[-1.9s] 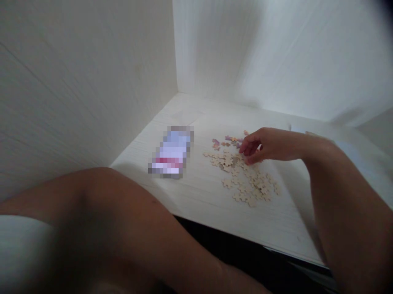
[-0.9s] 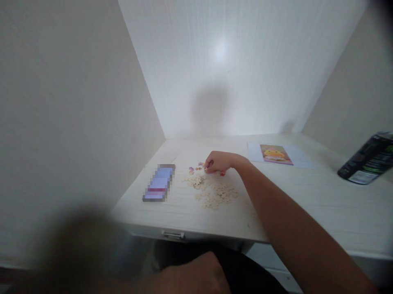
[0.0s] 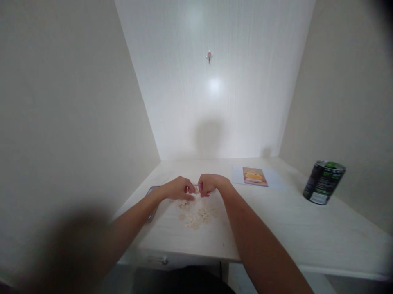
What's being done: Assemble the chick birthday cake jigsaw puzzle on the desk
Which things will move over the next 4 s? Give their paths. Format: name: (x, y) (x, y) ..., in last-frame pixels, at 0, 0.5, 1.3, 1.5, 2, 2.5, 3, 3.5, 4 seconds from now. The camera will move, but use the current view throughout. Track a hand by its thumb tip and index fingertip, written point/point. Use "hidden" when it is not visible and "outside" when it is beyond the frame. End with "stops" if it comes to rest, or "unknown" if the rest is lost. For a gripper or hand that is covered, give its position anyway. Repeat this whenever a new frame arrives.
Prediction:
left hand: (193, 201)/(193, 195) (189, 196)/(193, 198) (188, 200)/(186, 197) (189, 199)/(184, 198) (186, 194)/(189, 195) (184, 197)/(185, 196) (181, 193)/(184, 193) (182, 193)/(185, 191) (178, 192)/(181, 191)
right hand: (199, 196)/(202, 194) (203, 194)/(200, 195) (197, 202)/(197, 203) (197, 200)/(196, 201) (199, 202)/(197, 204) (194, 205)/(195, 208) (198, 205)/(196, 207) (213, 199)/(210, 198) (214, 207)/(212, 206)

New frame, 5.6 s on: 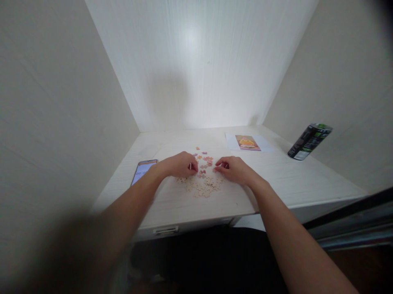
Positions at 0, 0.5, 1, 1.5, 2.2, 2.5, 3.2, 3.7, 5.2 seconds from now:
left hand: (194, 172)/(196, 175) (209, 178)/(212, 183) (210, 174)/(214, 176) (210, 174)/(210, 179) (208, 174)/(211, 174) (215, 187)/(218, 183) (211, 177)/(216, 181) (207, 178)/(211, 182) (200, 185)/(205, 187)
right hand: (217, 169)/(216, 169) (223, 181)/(219, 181) (222, 178)/(220, 178) (220, 181)/(220, 178) (225, 181)/(222, 179) (225, 181)/(223, 181) (221, 180)/(219, 180) (220, 179)/(218, 182) (215, 192)/(212, 188)

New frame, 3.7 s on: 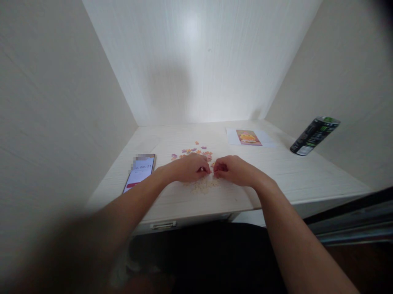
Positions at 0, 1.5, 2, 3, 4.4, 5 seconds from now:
pile of small jigsaw puzzle pieces: (203, 169) (204, 169) (202, 168) (201, 167) (194, 167) (194, 163)
left hand: (205, 173)/(210, 177) (198, 180)/(203, 182) (194, 181)/(197, 178) (190, 178)/(195, 178) (185, 176)/(188, 174) (182, 174)/(184, 171)
right hand: (219, 174)/(216, 177) (213, 187)/(211, 183) (215, 179)/(211, 180) (216, 183)/(209, 184) (196, 173)/(196, 175) (194, 169)/(191, 171)

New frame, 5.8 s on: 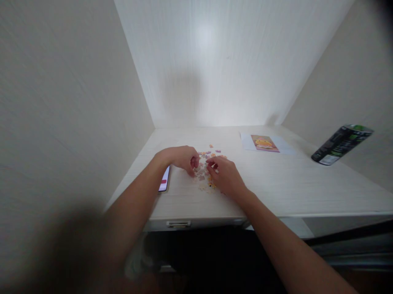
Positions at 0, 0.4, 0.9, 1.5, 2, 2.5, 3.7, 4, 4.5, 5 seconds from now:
pile of small jigsaw puzzle pieces: (206, 167) (217, 165) (215, 166) (205, 169) (206, 169) (205, 169) (208, 166) stops
left hand: (192, 177)/(195, 169) (192, 174)/(195, 172) (185, 171)/(190, 171) (185, 170)/(189, 164) (180, 172)/(186, 167) (178, 169)/(185, 166) (186, 168)/(190, 166) (184, 167)/(188, 166) (190, 171)/(191, 168) (189, 167)/(192, 166)
right hand: (209, 168)/(206, 166) (195, 180)/(194, 178) (188, 186)/(188, 185) (214, 186)/(214, 183) (212, 188)/(213, 195) (211, 186)/(209, 185) (199, 174)/(199, 174) (193, 173)/(192, 174) (199, 172)/(194, 168) (199, 172)/(196, 170)

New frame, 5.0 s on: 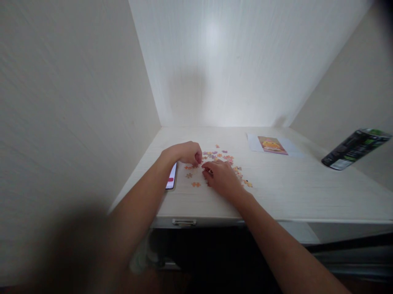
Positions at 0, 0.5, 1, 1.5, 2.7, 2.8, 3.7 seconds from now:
pile of small jigsaw puzzle pieces: (216, 164) (216, 166) (217, 166) (213, 170) (211, 171) (210, 171) (226, 168)
left hand: (195, 166)/(198, 165) (194, 173)/(197, 170) (196, 169)/(199, 171) (196, 168)/(200, 170) (194, 171)/(202, 171) (195, 170)/(202, 170) (200, 126)/(197, 126)
right hand: (206, 171)/(202, 169) (208, 167)/(203, 166) (208, 168)/(205, 169) (211, 165)/(206, 167) (215, 167)/(207, 159) (216, 165)/(209, 157) (204, 164)/(197, 165)

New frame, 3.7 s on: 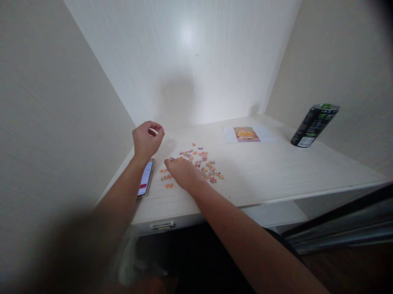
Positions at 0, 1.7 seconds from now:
pile of small jigsaw puzzle pieces: (198, 165) (196, 175)
left hand: (163, 129)/(163, 129) (196, 184)/(194, 164)
right hand: (175, 166)/(170, 167) (186, 156)/(188, 148)

